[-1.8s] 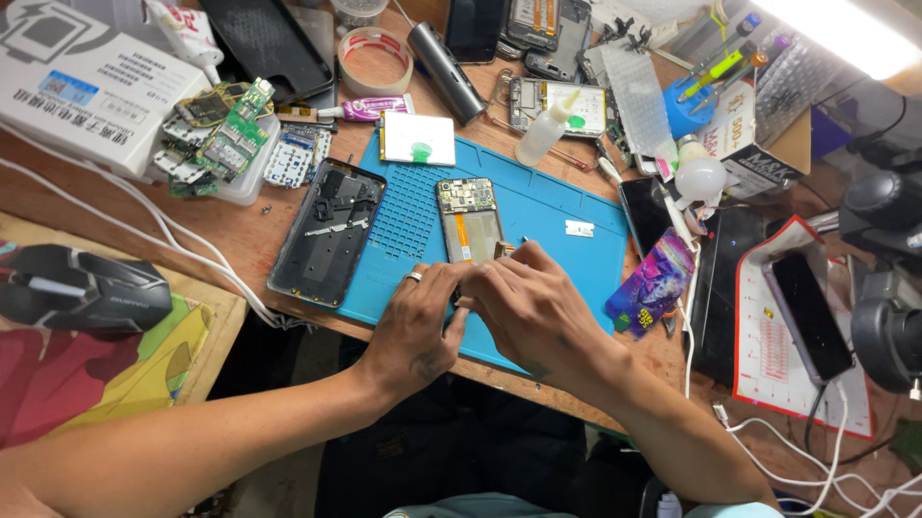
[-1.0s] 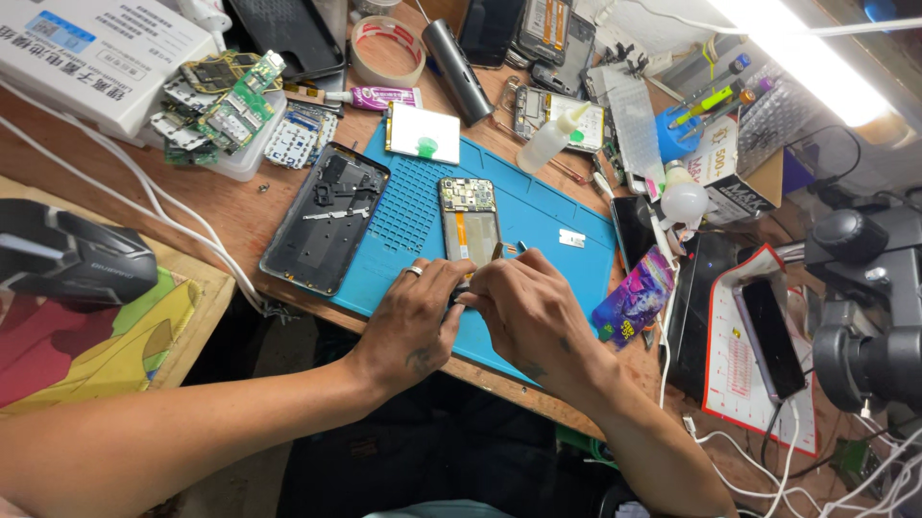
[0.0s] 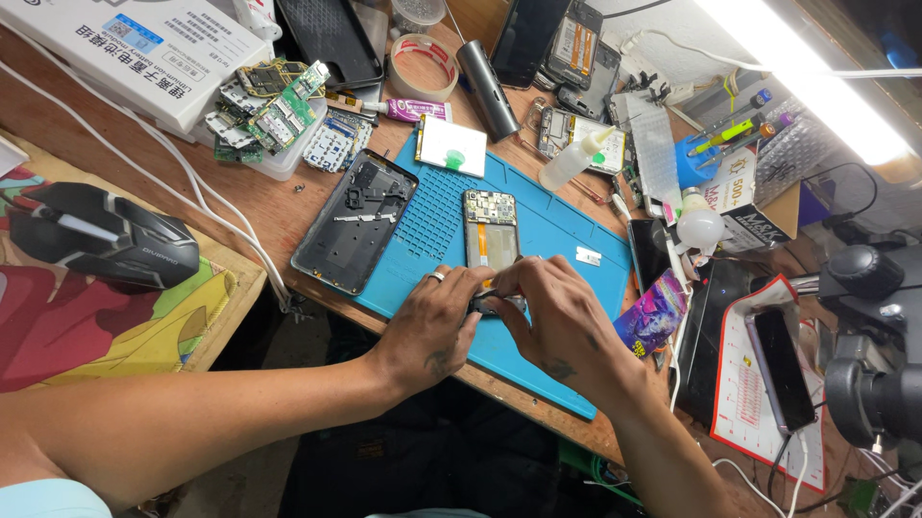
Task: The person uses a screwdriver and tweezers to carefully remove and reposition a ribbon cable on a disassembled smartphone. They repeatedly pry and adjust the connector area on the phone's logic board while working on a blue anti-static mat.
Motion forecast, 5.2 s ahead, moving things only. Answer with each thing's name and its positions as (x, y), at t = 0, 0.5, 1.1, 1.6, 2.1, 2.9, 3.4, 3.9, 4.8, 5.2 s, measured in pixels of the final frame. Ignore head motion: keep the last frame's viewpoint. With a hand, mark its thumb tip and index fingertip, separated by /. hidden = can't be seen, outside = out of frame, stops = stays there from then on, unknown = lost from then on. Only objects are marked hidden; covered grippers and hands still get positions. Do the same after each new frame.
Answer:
silver precision screwdriver with red cap: (493, 292) (484, 294) (497, 292) (514, 264) (411, 231) (453, 231) (599, 278) (602, 285) (582, 276) (578, 276)
left hand: (473, 319)/(490, 273) (477, 317)/(491, 270) (477, 316)/(492, 272) (478, 321)/(495, 294) (483, 342)/(476, 343) (482, 324)/(477, 316) (484, 318)/(497, 281) stops
right hand: (482, 309)/(509, 298) (476, 305)/(499, 302) (495, 308)/(508, 289) (490, 269)/(525, 249) (395, 241)/(414, 211) (435, 243)/(458, 211) (582, 276)/(623, 257) (584, 286)/(618, 269) (565, 277)/(598, 264) (565, 277)/(598, 265)

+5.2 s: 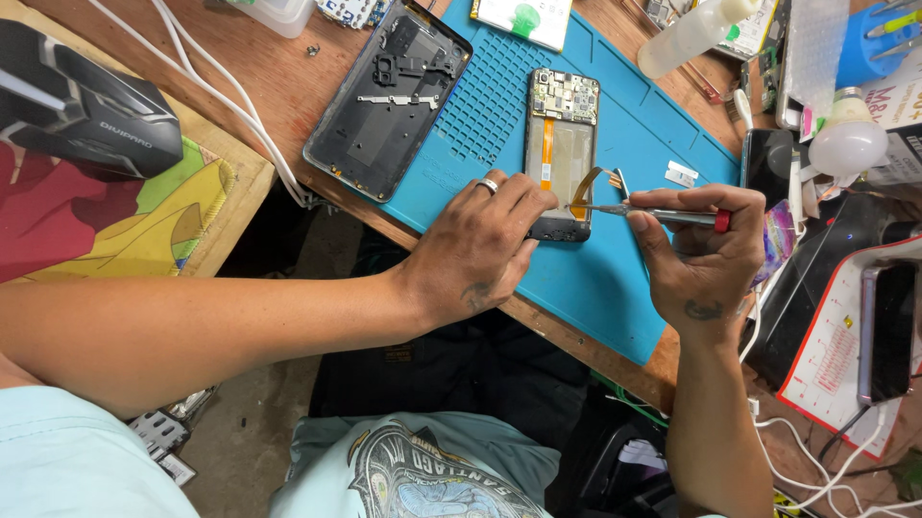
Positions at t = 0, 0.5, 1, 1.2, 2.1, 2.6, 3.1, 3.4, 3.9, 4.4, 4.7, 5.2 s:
silver precision screwdriver with red cap: (658, 214) (671, 220) (676, 229) (679, 231) (672, 232) (646, 247) (645, 248) (648, 243) (646, 246) (642, 252) (596, 199) (428, 132)
left hand: (526, 248)/(548, 208) (527, 247)/(548, 206) (526, 247)/(547, 206) (527, 246)/(548, 205) (522, 248)/(554, 209) (525, 251)/(550, 209) (523, 248)/(548, 207) (523, 248)/(548, 207) (524, 249)/(547, 204) (523, 249)/(546, 208) (520, 248)/(539, 216) (519, 257)/(515, 260)
right hand: (639, 213)/(691, 203) (646, 216)/(700, 206) (649, 228)/(705, 210) (647, 226)/(706, 213) (640, 230)/(696, 216) (613, 238)/(672, 231) (620, 244)/(672, 242) (631, 245)/(680, 231) (605, 240)/(670, 234) (614, 236)/(677, 234) (564, 201)/(656, 182) (404, 143)/(440, 107)

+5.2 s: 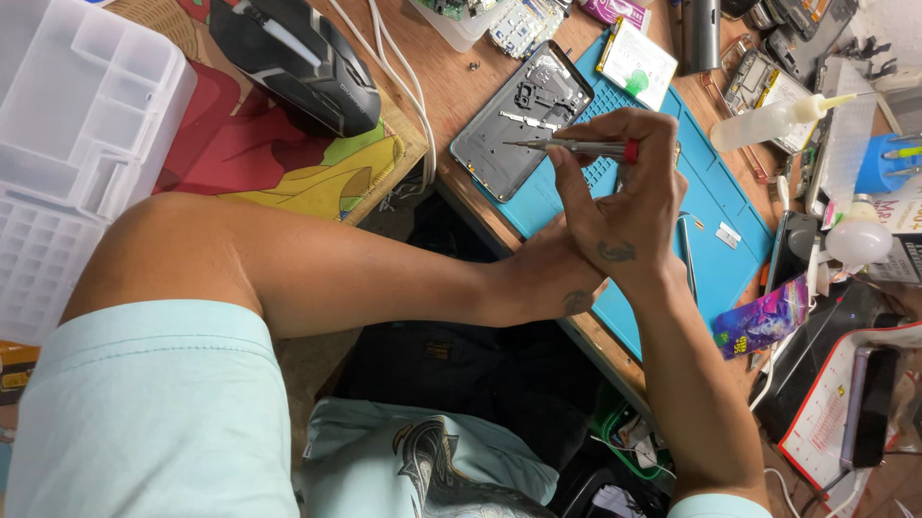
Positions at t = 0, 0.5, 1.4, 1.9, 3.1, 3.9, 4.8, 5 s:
silver precision screwdriver with red cap: (579, 147) (568, 150) (772, 291) (735, 286) (733, 243) (732, 243) stops
left hand: (594, 274)/(591, 275) (591, 281)/(579, 285) (602, 270)/(629, 245) (607, 267)/(629, 246) (598, 261)/(667, 251) (596, 263)/(648, 254) stops
right hand: (551, 151)/(600, 129) (543, 156)/(589, 127) (759, 287)/(814, 294) (723, 286)/(767, 279) (721, 240)/(764, 245) (715, 239)/(759, 242) stops

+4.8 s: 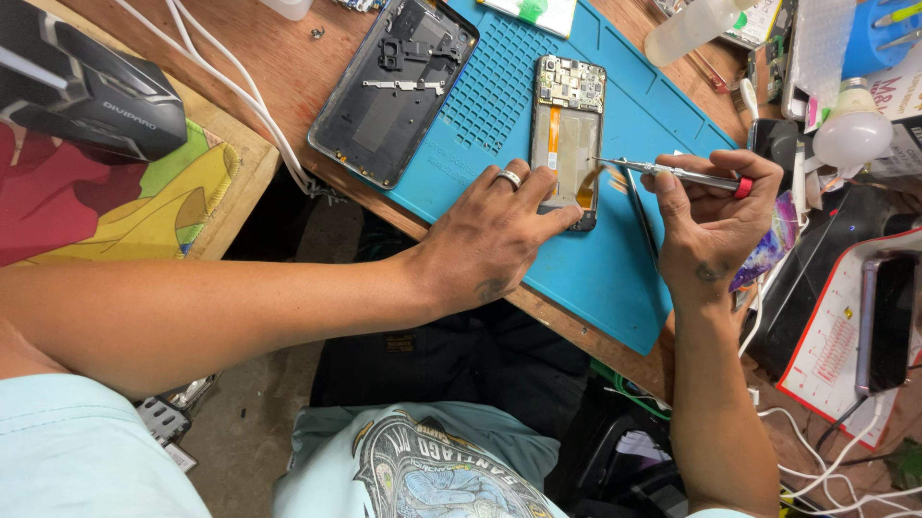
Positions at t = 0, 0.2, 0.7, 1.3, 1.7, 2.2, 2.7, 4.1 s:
silver precision screwdriver with red cap: (677, 173) (680, 177) (678, 177) (677, 178) (674, 177) (660, 170) (665, 170) (718, 227)
left hand: (531, 231)/(580, 207) (531, 232)/(580, 208) (528, 232)/(579, 206) (529, 230)/(576, 205) (529, 232)/(574, 206) (529, 232)/(574, 206) (548, 208)/(561, 190) (587, 232)/(582, 232)
right hand: (663, 173)/(714, 166) (659, 173)/(710, 166) (661, 176)/(714, 171) (661, 176)/(713, 171) (660, 177)/(712, 171) (652, 170)/(697, 163) (653, 172)/(702, 157) (701, 224)/(760, 210)

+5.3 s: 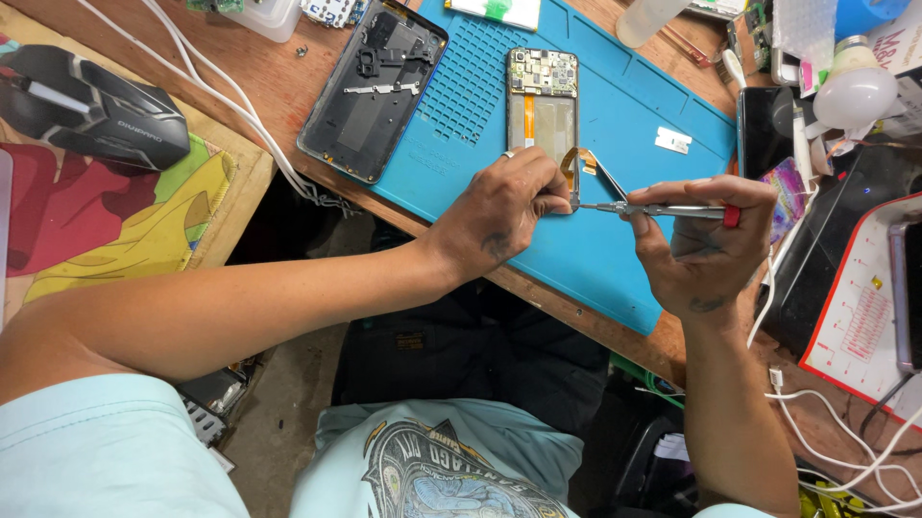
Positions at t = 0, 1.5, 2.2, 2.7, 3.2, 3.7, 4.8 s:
silver precision screwdriver with red cap: (666, 210) (659, 197) stops
left hand: (569, 204)/(553, 198) (552, 212)/(574, 175) (548, 213)/(567, 180) (548, 211)/(568, 180) (547, 212)/(570, 179) (545, 210)/(569, 184) (544, 214)/(561, 190)
right hand: (636, 213)/(701, 194) (627, 200)/(695, 177) (624, 195)/(688, 173) stops

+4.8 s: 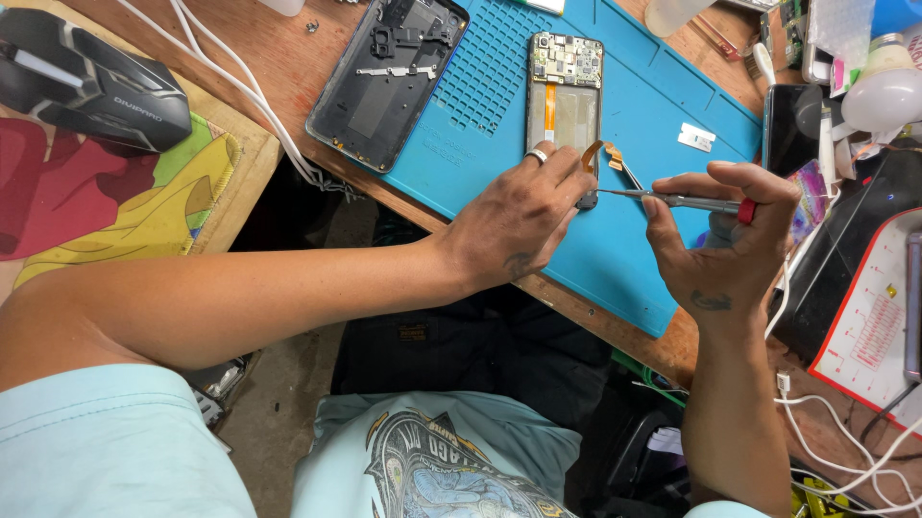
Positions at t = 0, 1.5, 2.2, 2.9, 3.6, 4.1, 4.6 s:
silver precision screwdriver with red cap: (680, 200) (656, 190) (651, 189) (525, 95) (431, 66) (567, 97) (726, 195)
left hand: (563, 214)/(583, 190) (560, 215)/(584, 188) (555, 214)/(575, 196) (562, 213)/(565, 213) (569, 226)/(591, 212) (559, 221)/(573, 199) (565, 217)/(581, 194)
right hand: (649, 205)/(717, 180) (626, 178)/(673, 176) (619, 184)/(671, 173) (493, 108)/(548, 70) (416, 76)/(445, 42) (542, 110)/(605, 67) (721, 198)/(767, 176)

